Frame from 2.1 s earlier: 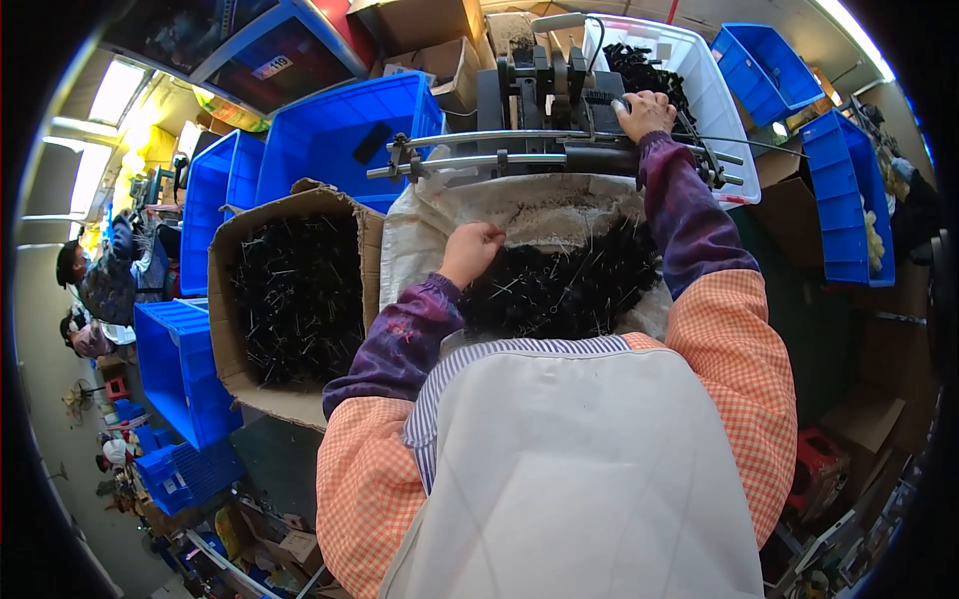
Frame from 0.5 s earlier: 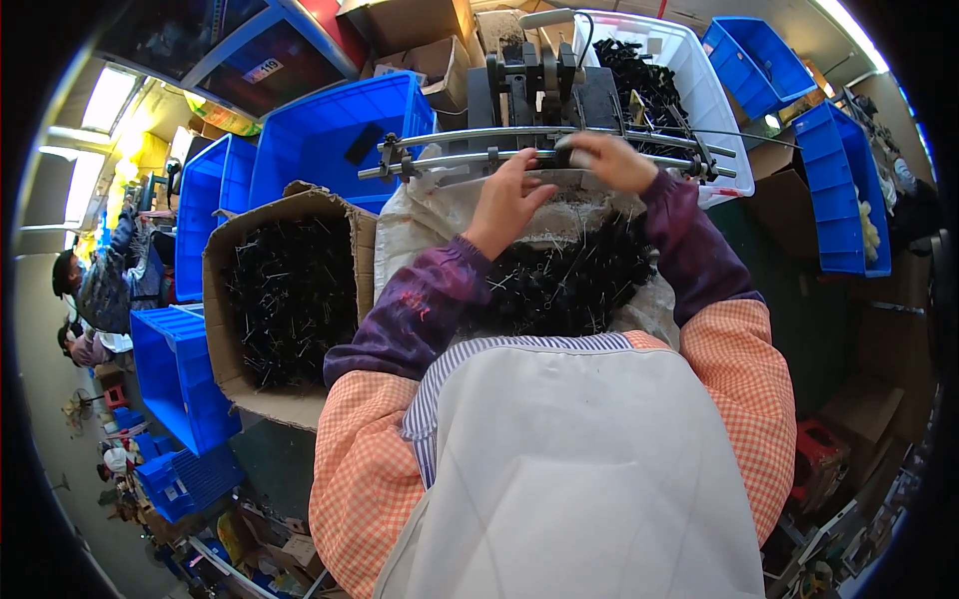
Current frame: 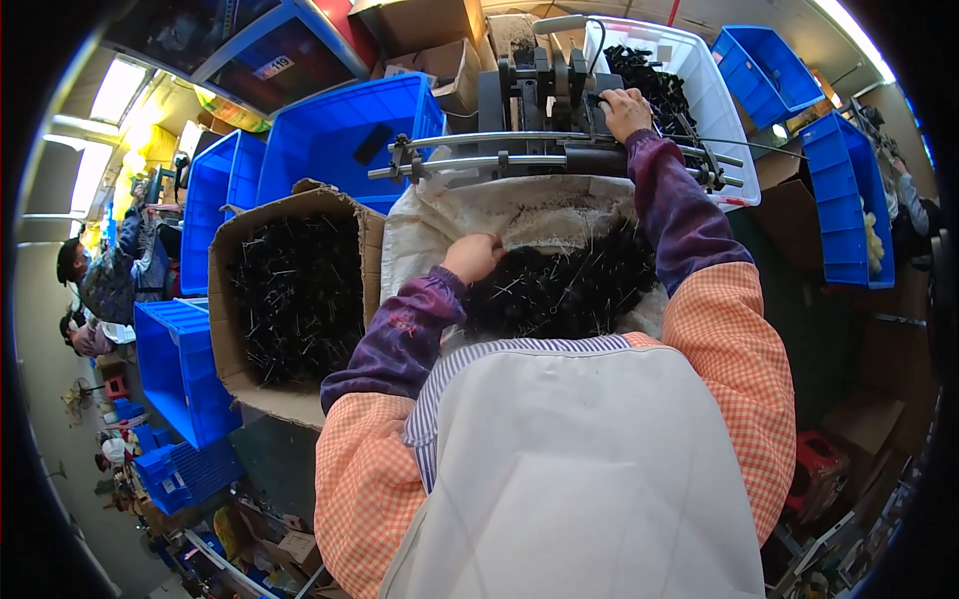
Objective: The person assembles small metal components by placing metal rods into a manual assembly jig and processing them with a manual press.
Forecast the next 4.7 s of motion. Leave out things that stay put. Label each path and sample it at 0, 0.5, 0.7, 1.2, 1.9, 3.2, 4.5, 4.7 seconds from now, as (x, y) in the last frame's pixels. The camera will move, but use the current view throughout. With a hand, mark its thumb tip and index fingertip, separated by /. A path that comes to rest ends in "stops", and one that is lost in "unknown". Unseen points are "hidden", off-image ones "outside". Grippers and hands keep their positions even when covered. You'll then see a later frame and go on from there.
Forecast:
sliding jig carriage with black sleeve: (601, 159) (599, 160) (588, 160) (569, 159) (601, 162) (596, 161) (603, 162) (605, 163)
black bristle brush on metal rod: hidden hidden (503, 224) (506, 199) (559, 173) (598, 100) hidden hidden
black bristle brush on metal rod: hidden hidden hidden hidden hidden (502, 216) (560, 165) (605, 111)
left hand: (502, 253)/(496, 250) (497, 239)/(494, 235) (504, 224)/(500, 221) (508, 203)/(502, 190) (562, 178)/(553, 177) (497, 224)/(497, 212) (566, 175)/(562, 158) (531, 215)/(507, 206)
right hand: (603, 103)/(602, 95) (615, 109)/(621, 103) (602, 111)/(613, 106) (593, 109)/(598, 104) (617, 146)/(607, 130) (609, 111)/(618, 106) (595, 158)/(579, 139) (606, 119)/(604, 109)

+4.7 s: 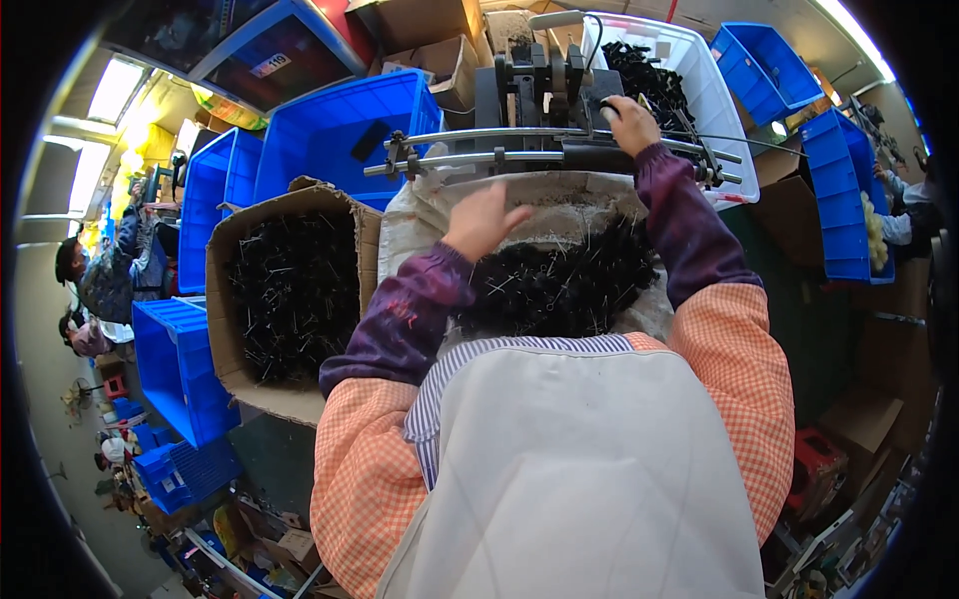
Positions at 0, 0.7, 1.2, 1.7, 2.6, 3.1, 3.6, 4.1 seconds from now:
sliding jig carriage with black sleeve: (598, 157) (597, 156) (557, 154) (582, 154) (592, 156) (594, 155) (593, 156) (540, 156)
black bristle brush on metal rod: (598, 105) (593, 95) (574, 100) (599, 97) hidden hidden hidden hidden
black bristle brush on metal rod: hidden hidden (485, 226) (492, 209) (583, 129) (587, 93) (592, 94) (565, 99)
black bristle brush on metal rod: hidden hidden hidden hidden hidden hidden (509, 238) (532, 218)
left hand: (524, 211)/(500, 203) (486, 268)/(485, 259) (481, 226)/(484, 221) (485, 210)/(493, 204) (549, 195)/(544, 166) (510, 259)/(504, 255) (510, 241)/(507, 237) (531, 224)/(527, 220)
right hand: (598, 113)/(596, 104) (605, 97)/(604, 88) (578, 102)/(586, 97) (604, 104)/(609, 100) (593, 134)/(587, 122) (594, 99)/(591, 89) (607, 105)/(615, 97) (567, 102)/(575, 97)

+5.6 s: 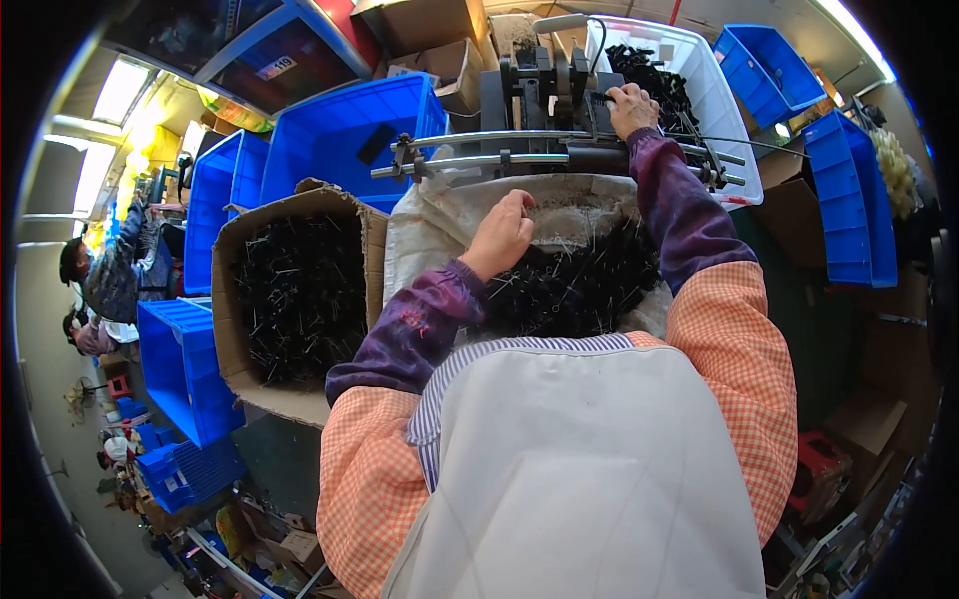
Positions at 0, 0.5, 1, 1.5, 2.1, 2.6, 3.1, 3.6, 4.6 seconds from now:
sliding jig carriage with black sleeve: (604, 159) (605, 160) (566, 158) (597, 159) (594, 163) (605, 159) (601, 158) (581, 157) (607, 160)
black bristle brush on metal rod: hidden hidden hidden hidden (558, 176) (599, 98) (593, 97) (592, 100) (690, 83)
left hand: (525, 218)/(528, 204) (525, 219)/(532, 204) (539, 205)/(540, 194) (520, 186)/(526, 182) (565, 185)/(565, 170) (534, 267)/(532, 250) (530, 263)/(529, 246) (472, 279)/(467, 272) (470, 219)/(477, 212)
right hand: (609, 104)/(609, 93) (615, 102)/(615, 93) (586, 106)/(595, 102) (617, 108)/(622, 102) (604, 163)/(593, 155) (605, 103)/(605, 93) (604, 101)/(603, 92) (597, 107)/(606, 103) (677, 94)/(683, 90)

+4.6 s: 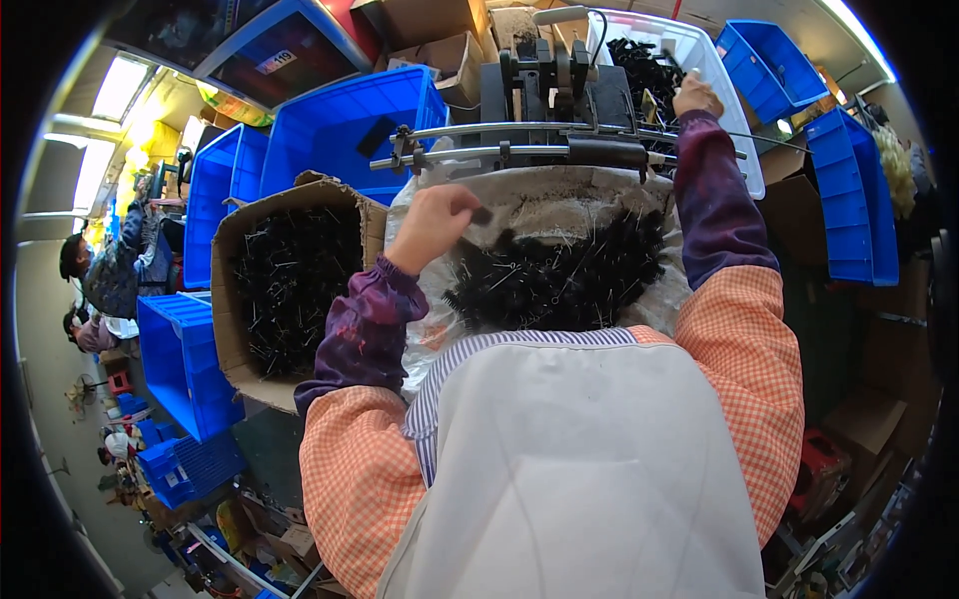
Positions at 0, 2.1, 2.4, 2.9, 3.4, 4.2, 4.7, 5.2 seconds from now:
sliding jig carriage with black sleeve: (605, 151) (550, 151) (606, 152) (589, 153) (603, 152) (590, 151) (571, 150) (605, 150)
black bristle brush on metal rod: (479, 216) (573, 94) (622, 93) hidden hidden hidden hidden hidden
black bristle brush on metal rod: hidden (521, 210) (532, 195) (576, 157) (599, 91) (594, 91) (588, 93) (679, 74)
black bristle brush on metal rod: hidden hidden hidden hidden hidden (472, 258) (516, 210) (592, 237)
left hand: (467, 211)/(475, 204) (516, 210)/(514, 202) (522, 197)/(521, 187) (569, 170)/(565, 151) (480, 266)/(465, 267) (470, 254)/(472, 247) (510, 215)/(513, 209) (583, 247)/(590, 243)
right hand: (676, 86)/(682, 82) (576, 99)/(584, 94) (621, 97)/(625, 91) (605, 146)/(594, 129) (607, 95)/(607, 86) (604, 100)/(614, 95) (596, 99)/(601, 95) (668, 83)/(674, 78)

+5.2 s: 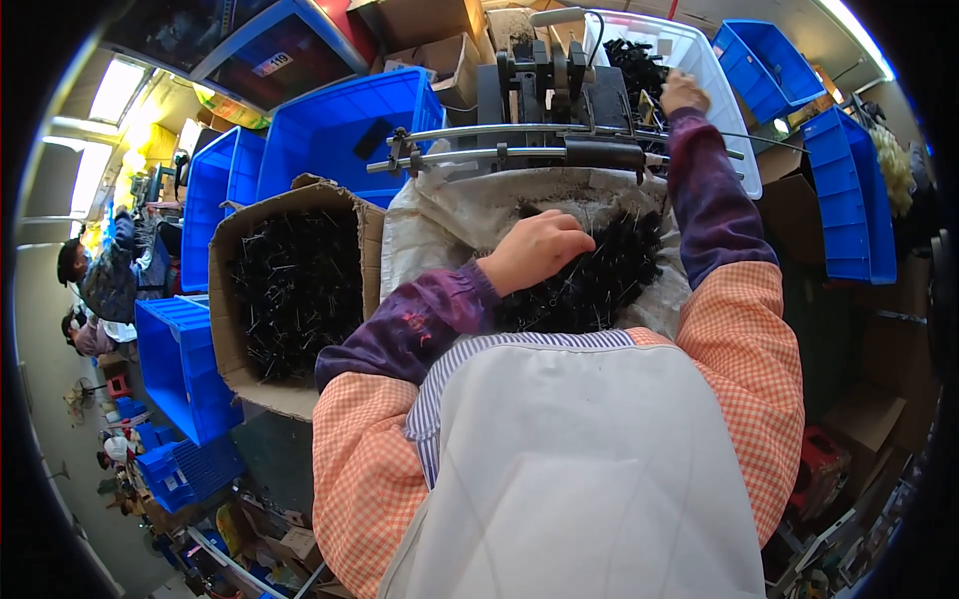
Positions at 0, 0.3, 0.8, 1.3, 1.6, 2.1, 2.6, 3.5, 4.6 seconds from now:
sliding jig carriage with black sleeve: (602, 153) (602, 153) (595, 152) (596, 152) (585, 152) (567, 152) (595, 152) (594, 152) (559, 152)
black bristle brush on metal rod: (586, 238) (574, 186) (589, 91) (594, 92) (586, 92) (587, 95) (686, 77) hidden hidden
black bristle brush on metal rod: hidden hidden hidden (502, 257) (521, 218) (522, 206) (550, 204) (585, 90) (579, 95)
left hand: (577, 249)/(584, 244) (596, 246)/(610, 242) (503, 285)/(493, 264) (501, 262)/(498, 256) (516, 224)/(518, 227) (509, 220)/(513, 213) (545, 210)/(556, 195) (500, 275)/(504, 258) (468, 238)/(473, 226)
right hand: (659, 82)/(664, 78) (583, 172)/(579, 178) (598, 94)/(596, 87) (606, 97)/(605, 88) (597, 102)/(607, 96) (590, 101)/(596, 96) (671, 90)/(686, 82) (588, 93)/(588, 84) (584, 101)/(589, 95)

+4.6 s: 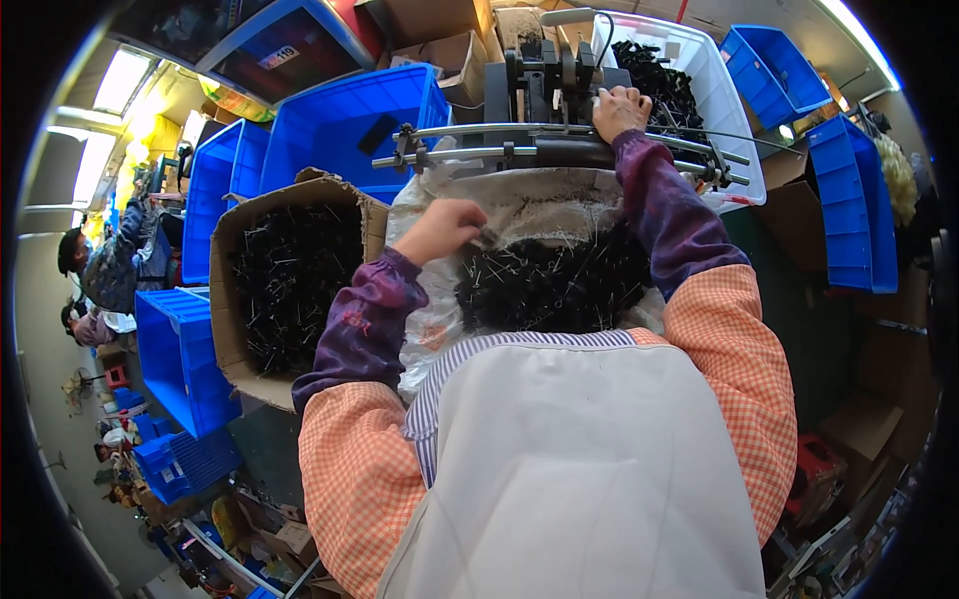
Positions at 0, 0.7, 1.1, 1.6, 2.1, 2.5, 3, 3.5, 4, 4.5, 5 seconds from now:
sliding jig carriage with black sleeve: (572, 153) (613, 155) (610, 156) (607, 154) (606, 154) (563, 153) (601, 154) (614, 155) (609, 156) stops
black bristle brush on metal rod: (593, 96) (713, 100) hidden hidden hidden hidden hidden hidden hidden hidden hidden
black bristle brush on metal rod: (485, 237) (567, 188) (608, 98) (602, 92) (605, 92) (584, 97) (616, 95) (711, 90) hidden hidden hidden
black bristle brush on metal rod: hidden hidden hidden hidden hidden hidden (483, 236) (547, 199) (606, 94) stops
left hand: (477, 234)/(483, 223) (555, 192)/(558, 176) (504, 227)/(474, 229) (489, 286)/(474, 287) (484, 292)/(467, 287) (479, 288)/(475, 276) (478, 237)/(485, 223) (540, 205)/(540, 187) (497, 280)/(501, 268) (504, 240)/(506, 235) (512, 239)/(514, 230)
right hand: (598, 103)/(604, 97) (663, 107)/(666, 94) (615, 104)/(615, 95) (611, 99)/(611, 89) (624, 102)/(627, 95) (588, 100)/(596, 95) (623, 102)/(627, 97) (666, 109)/(667, 91) (612, 100)/(612, 92) (606, 97)/(604, 88) (617, 103)/(626, 97)

